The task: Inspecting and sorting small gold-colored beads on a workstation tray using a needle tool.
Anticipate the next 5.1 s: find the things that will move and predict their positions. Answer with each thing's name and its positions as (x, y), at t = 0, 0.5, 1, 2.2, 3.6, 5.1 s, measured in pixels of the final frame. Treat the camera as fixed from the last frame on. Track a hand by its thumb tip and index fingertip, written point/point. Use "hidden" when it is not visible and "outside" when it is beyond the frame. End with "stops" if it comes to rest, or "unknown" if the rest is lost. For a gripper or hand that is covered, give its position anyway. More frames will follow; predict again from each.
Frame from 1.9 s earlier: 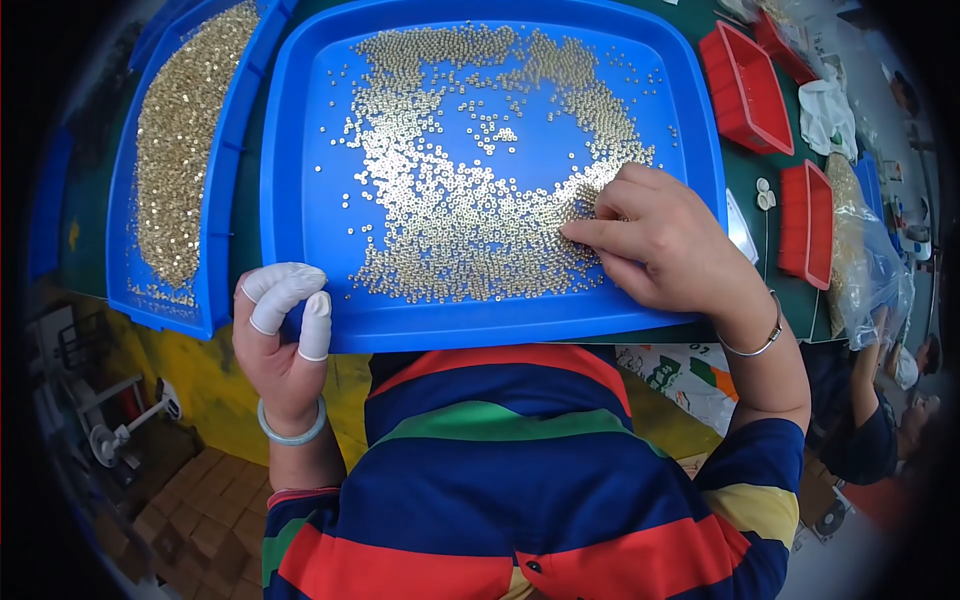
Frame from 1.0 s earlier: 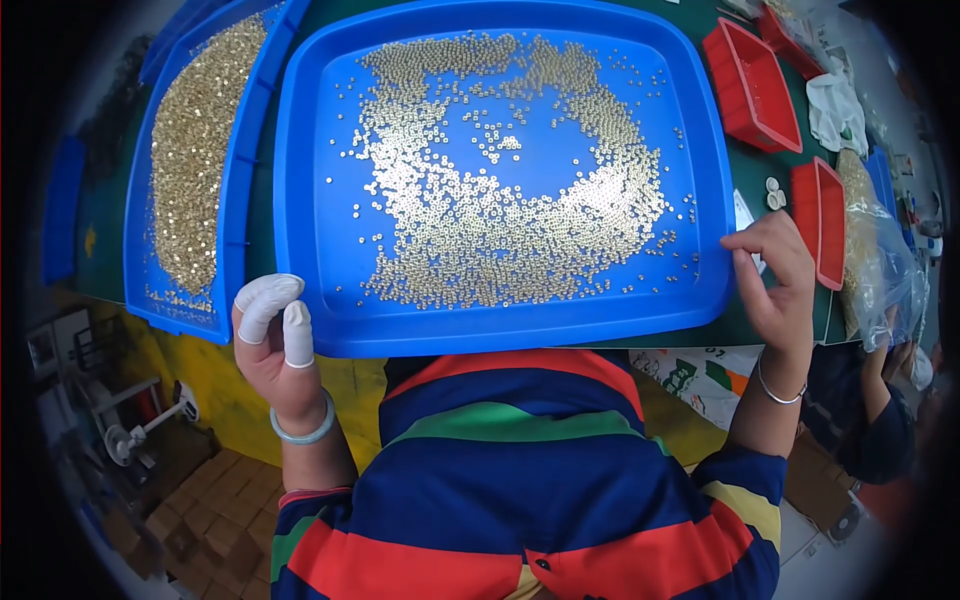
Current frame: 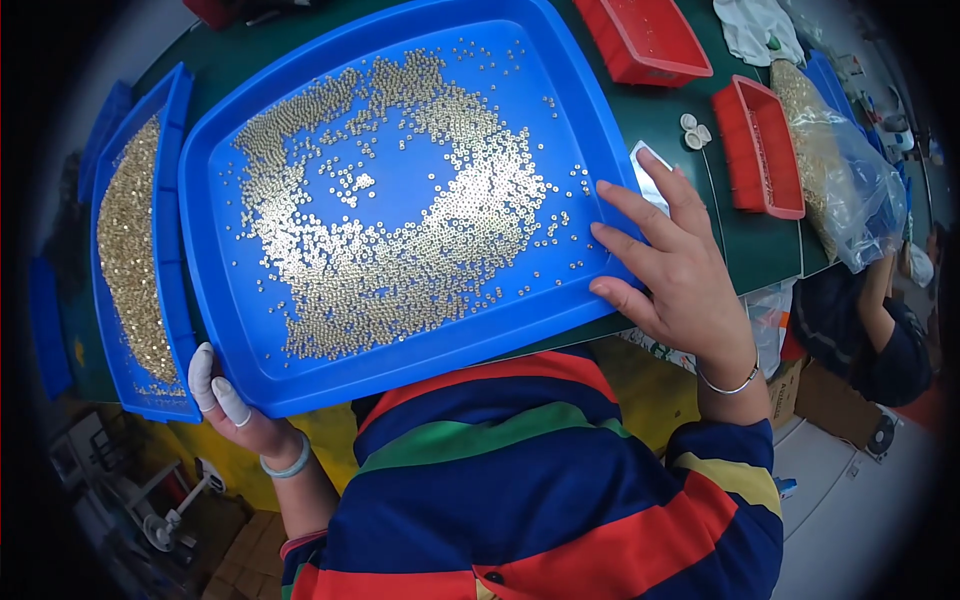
large blue tray with gold beads: (408, 207) (402, 207) (405, 204) (385, 211) (331, 246) hidden
thin metal needle tool: (715, 202) (715, 202) (715, 202) (715, 202) (675, 263) (429, 369)
left hand: (214, 383)/(204, 347) (213, 384)/(205, 350) (211, 387)/(205, 351) (205, 397)/(197, 365) (209, 341)/(198, 317) unknown
right hand: (598, 291)/(611, 235) (586, 294)/(595, 230) (585, 270)/(605, 201) (696, 237)/(699, 205) (705, 333)/(690, 285) (410, 373)/(392, 370)

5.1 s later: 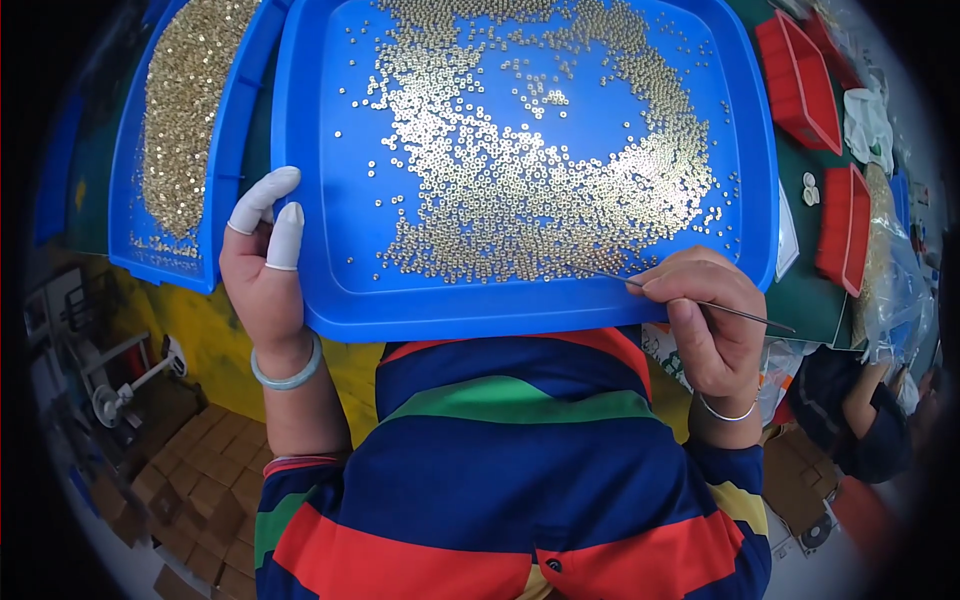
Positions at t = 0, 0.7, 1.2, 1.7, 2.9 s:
large blue tray with gold beads: hidden (505, 156) (503, 156) (501, 156) (531, 150)
thin metal needle tool: (699, 301) (585, 282) (541, 295) hidden (696, 315)
right hand: (670, 302)/(654, 293) (593, 286)/(586, 278) (556, 286)/(553, 277) (655, 328)/(663, 313) (672, 303)/(638, 309)

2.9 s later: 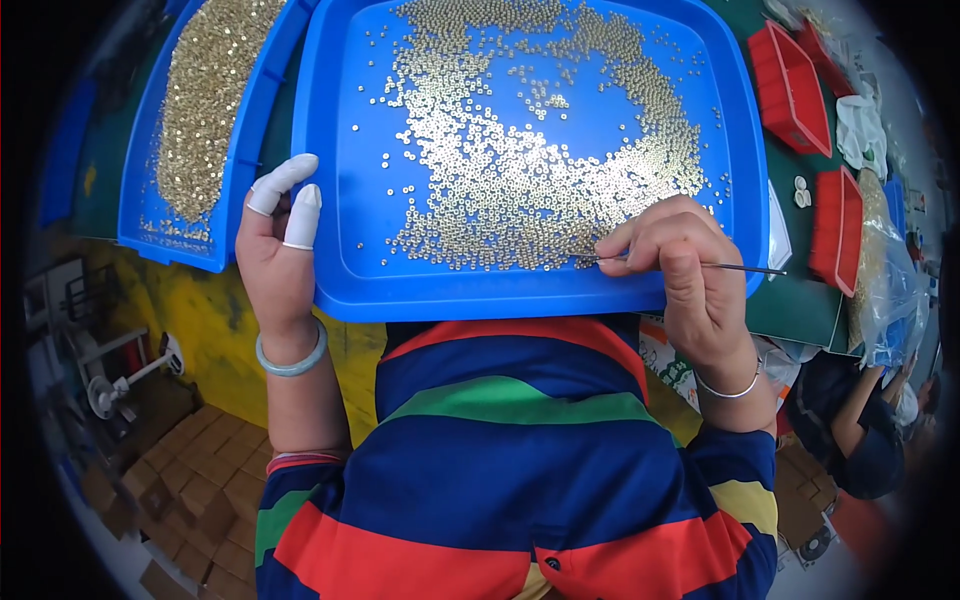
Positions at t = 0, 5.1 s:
large blue tray with gold beads: (535, 139) (514, 143)
thin metal needle tool: (682, 264) (650, 246)
right hand: (660, 251)/(631, 265) (633, 228)/(621, 251)

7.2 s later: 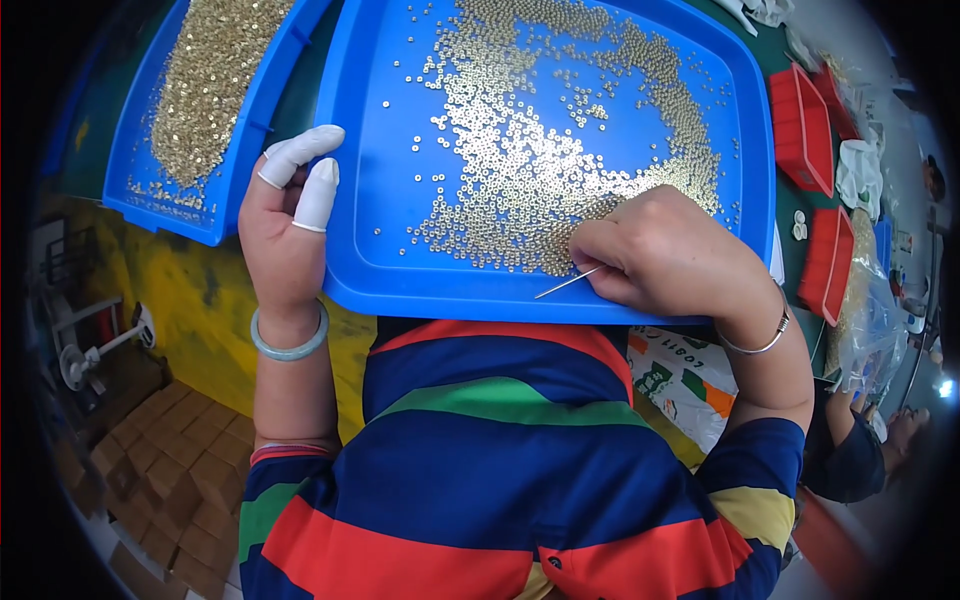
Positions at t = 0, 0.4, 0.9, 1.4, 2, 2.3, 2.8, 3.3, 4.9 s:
large blue tray with gold beads: (555, 144) (546, 147) (574, 147) (584, 139) (577, 120) (570, 117) (566, 126) (575, 125) (592, 118)
thin metal needle tool: (594, 271) (648, 323) (707, 382) (703, 349) (639, 287) (657, 291) (712, 276) (769, 259) (772, 238)
left hand: (328, 165)/(331, 133) (326, 166)/(329, 134) (334, 165)/(340, 131) (334, 155)/(343, 122) (337, 143)/(346, 110) (333, 140)/(343, 107) (335, 154)/(344, 121) (342, 147)/(355, 116) (358, 124)/(373, 104)
right hand: (602, 263)/(604, 258) (658, 308)/(658, 304) (708, 375)/(701, 369) (703, 330)/(692, 301) (638, 285)/(623, 236) (650, 291)/(641, 245) (703, 340)/(710, 305) (822, 280)/(779, 285) (798, 247)/(768, 238)

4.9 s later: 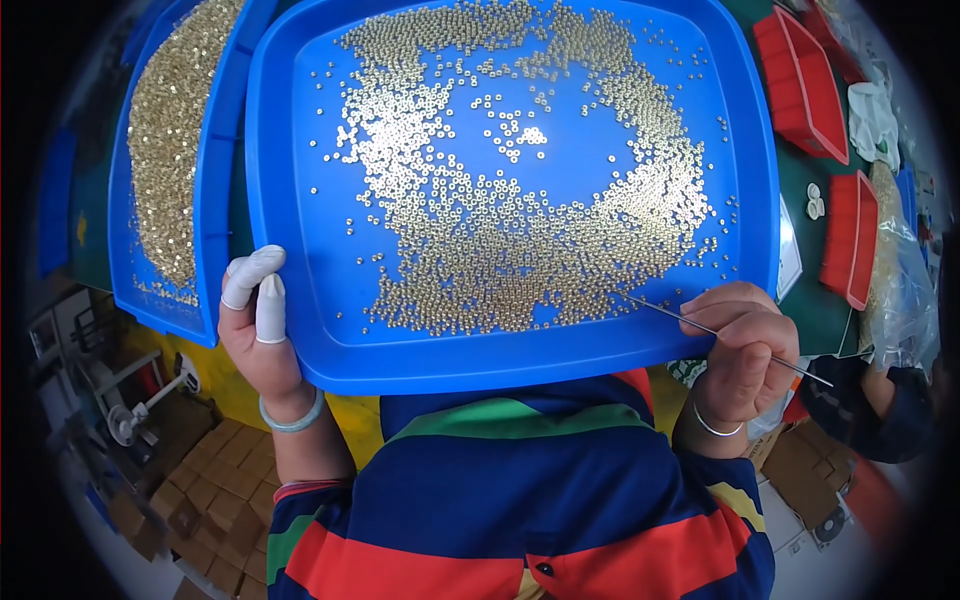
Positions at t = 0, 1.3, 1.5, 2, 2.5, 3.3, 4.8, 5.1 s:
large blue tray with gold beads: (511, 180) (466, 178) (466, 178) (463, 179) (467, 180) (466, 176) (523, 149) (534, 150)
thin metal needle tool: (726, 337) (565, 276) (570, 264) (563, 291) (571, 289) (583, 211) (852, 202) (915, 260)
left hand: (272, 279)/(275, 259) (240, 234)/(226, 192) (248, 217)/(236, 180) (244, 219)/(236, 181) (243, 218)/(237, 180) (241, 213)/(237, 178) (233, 208)/(234, 166) (232, 207)/(239, 164)
right hand: (757, 357)/(725, 330) (581, 276)/(544, 267) (564, 260)/(541, 256) (551, 282)/(528, 280) (550, 276)/(531, 278) (599, 178)/(569, 204) (888, 200)/(870, 201) (928, 277)/(916, 247)

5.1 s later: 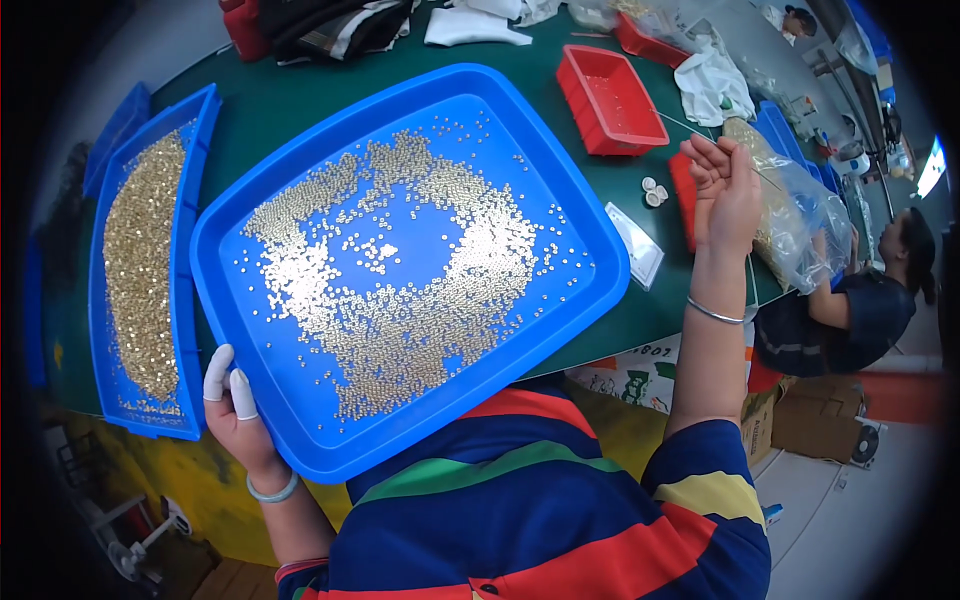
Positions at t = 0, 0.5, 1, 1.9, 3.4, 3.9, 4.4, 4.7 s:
large blue tray with gold beads: (405, 270) (409, 274) (392, 303) (373, 337) (379, 293) stops
thin metal needle tool: (720, 147) (693, 191) (564, 369) (506, 201) (527, 222) (526, 227) (538, 217) (541, 211)
left hand: (235, 374)/(229, 347) (242, 378)/(234, 353) (237, 379)/(231, 357) (466, 497)/(446, 477) (428, 325)/(425, 299) (429, 324)/(428, 298) (459, 319)/(462, 297) (479, 296)/(483, 279)
right hand: (741, 146)/(715, 136) (715, 198)/(683, 171) (559, 392)/(548, 360) (470, 191)/(437, 173) (515, 227)/(515, 240) (513, 235)/(514, 245) (523, 222)/(526, 237) (524, 218)/(522, 230)

